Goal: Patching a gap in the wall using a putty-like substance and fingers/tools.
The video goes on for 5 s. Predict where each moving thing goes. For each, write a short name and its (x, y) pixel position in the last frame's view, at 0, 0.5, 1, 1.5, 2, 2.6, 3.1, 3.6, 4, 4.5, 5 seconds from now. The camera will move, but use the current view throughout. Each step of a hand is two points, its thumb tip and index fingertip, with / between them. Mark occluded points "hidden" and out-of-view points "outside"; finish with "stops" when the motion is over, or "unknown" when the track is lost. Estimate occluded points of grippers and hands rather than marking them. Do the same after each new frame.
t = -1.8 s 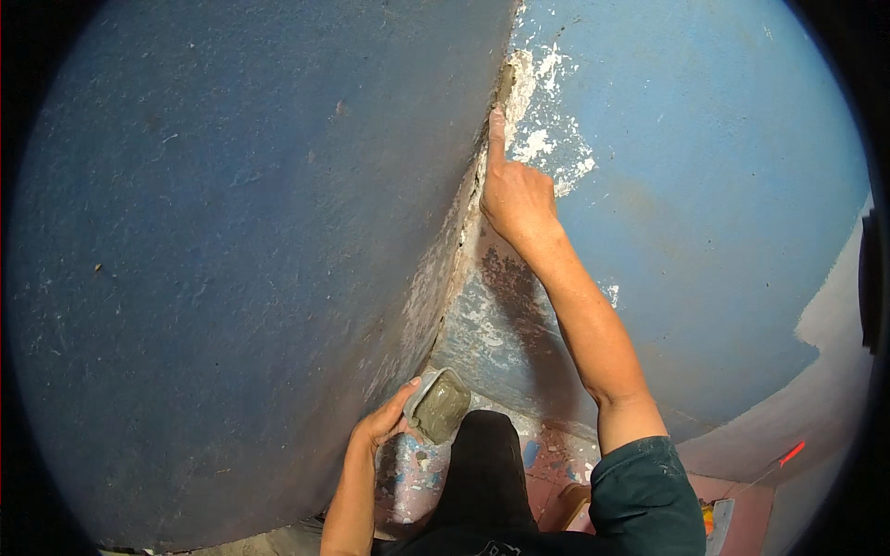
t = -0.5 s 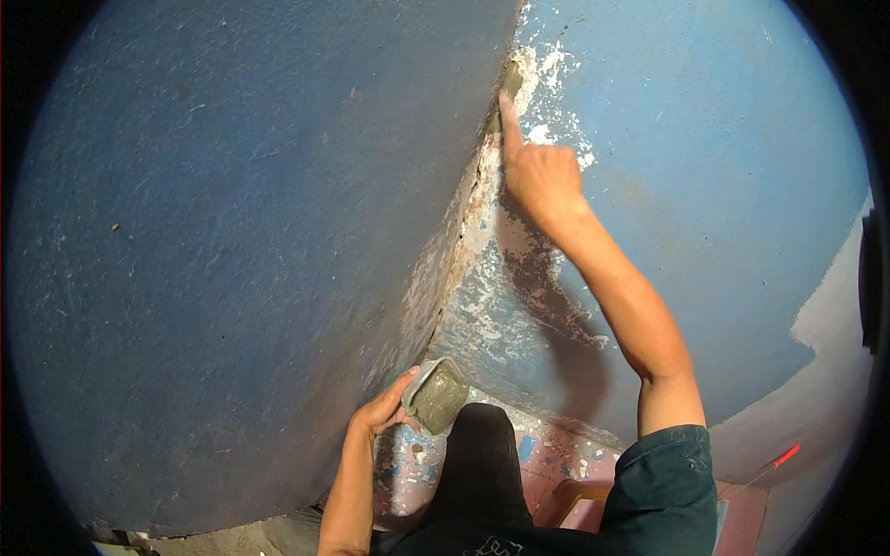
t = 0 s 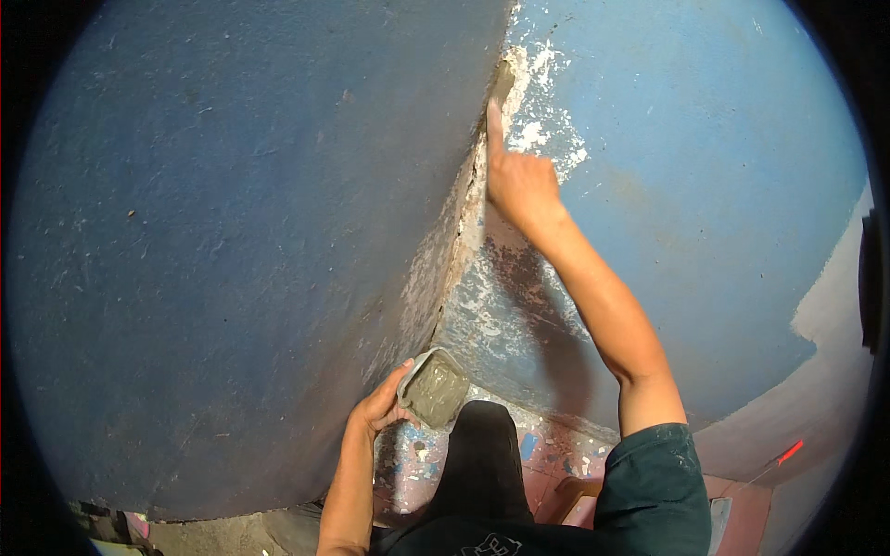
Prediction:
small plastic tub of gray putty: (434, 388) (436, 370) (446, 379) (441, 375) (419, 380) (424, 385) (427, 387) stops
left hand: (408, 362)/(432, 374) (398, 349)/(439, 359) (419, 360)/(447, 370) (409, 357)/(442, 366) (388, 357)/(419, 368) (395, 360)/(419, 369) (396, 362)/(421, 375) stops
right hand: (507, 167)/(499, 108) (511, 342)/(473, 320) (459, 395)/(439, 362) (486, 382)/(449, 366) (509, 182)/(511, 124) (494, 207)/(497, 142) (504, 193)/(489, 136) (499, 170)/(494, 116) (524, 110)/(520, 53) (512, 167)/(503, 111) (510, 164)/(508, 101)

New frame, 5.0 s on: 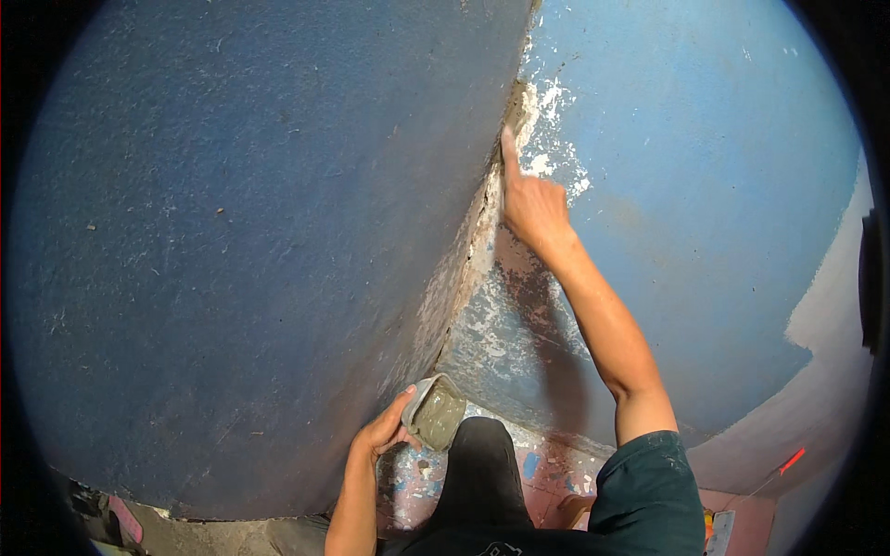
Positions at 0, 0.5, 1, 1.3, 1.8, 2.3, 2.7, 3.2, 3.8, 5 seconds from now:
small plastic tub of gray putty: (435, 413) (439, 412) (436, 414) (435, 413) (441, 414) (440, 415) (440, 415) (437, 414) (450, 387) (439, 404)
left hand: (411, 387)/(430, 395) (414, 388)/(433, 396) (414, 389)/(431, 397) (412, 387)/(431, 396) (418, 389)/(432, 397) (417, 391)/(432, 398) (417, 389)/(431, 397) (411, 386)/(430, 397) (411, 370)/(453, 374) (405, 387)/(440, 393)
right hand: (521, 192)/(520, 132) (531, 141)/(530, 85) (502, 222)/(509, 164) (496, 190)/(511, 133) (534, 124)/(529, 88) (512, 165)/(511, 124) (503, 196)/(502, 157) (493, 221)/(497, 183) (487, 400)/(482, 379) (518, 242)/(513, 203)

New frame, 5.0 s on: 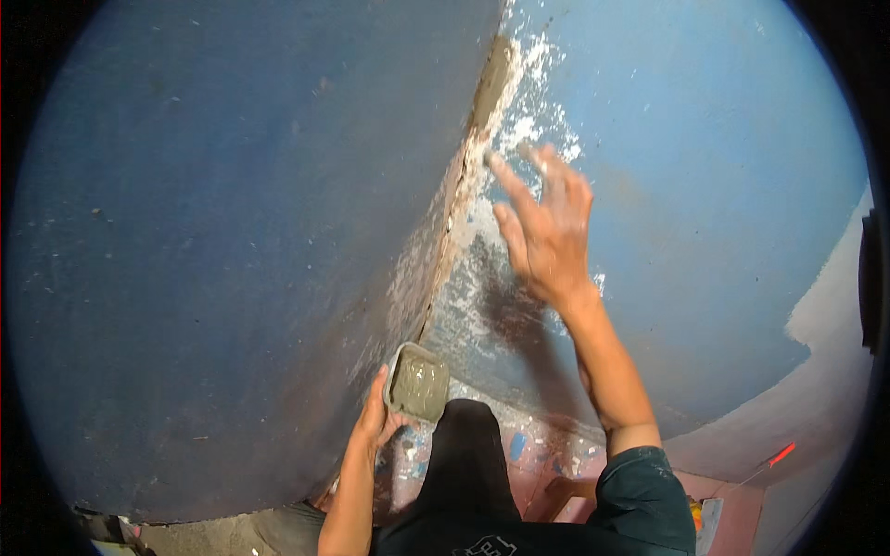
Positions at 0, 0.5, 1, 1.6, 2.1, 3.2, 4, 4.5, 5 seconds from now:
small plastic tub of gray putty: (419, 384) (418, 392) (419, 396) (422, 402) (420, 404) stops
left hand: (383, 366)/(421, 372) (383, 375)/(417, 384) (385, 379)/(419, 389) (386, 382)/(421, 393) (387, 386)/(419, 395) stops
right hand: (501, 210)/(496, 167) (498, 104)/(503, 61) (502, 106)/(514, 58) (490, 151)/(497, 97) (478, 163)/(488, 109) (479, 139)/(495, 86) (476, 177)/(484, 130) (474, 150)/(486, 89) (482, 135)/(491, 76)

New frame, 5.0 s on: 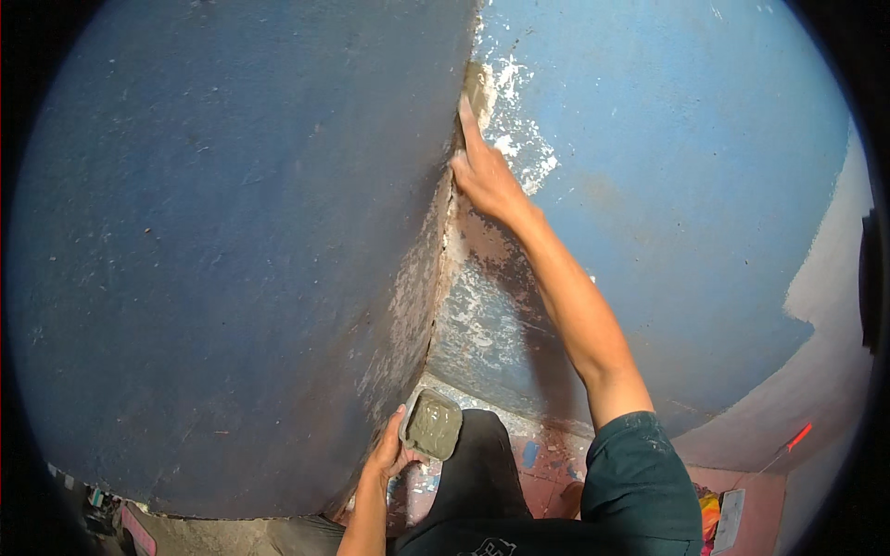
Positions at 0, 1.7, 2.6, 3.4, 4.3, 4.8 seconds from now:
small plastic tub of gray putty: (432, 424) (423, 394) (445, 385) (418, 384) (417, 396) (419, 398)
left hand: (402, 406)/(430, 412) (387, 376)/(428, 380) (408, 368)/(433, 368) (380, 369)/(412, 370) (390, 375)/(410, 382) (391, 376)/(405, 381)
right hand: (467, 157)/(470, 101) (491, 239)/(490, 204) (454, 404)/(437, 369) (487, 340)/(456, 324) (489, 92)/(488, 41) (494, 67)/(494, 18)

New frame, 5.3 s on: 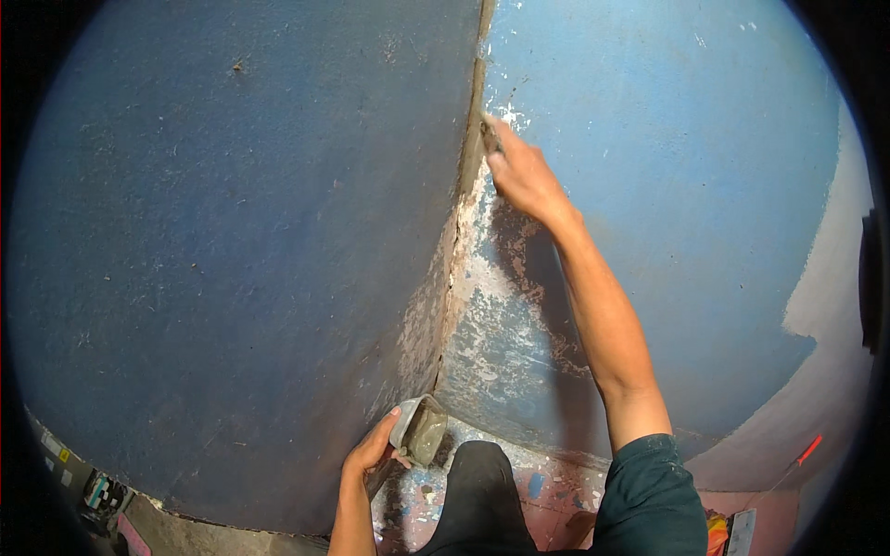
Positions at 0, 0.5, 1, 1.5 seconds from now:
right hand: (494, 155)/(486, 107) (496, 141)/(484, 94) (477, 121)/(477, 79) (491, 78)/(485, 27)

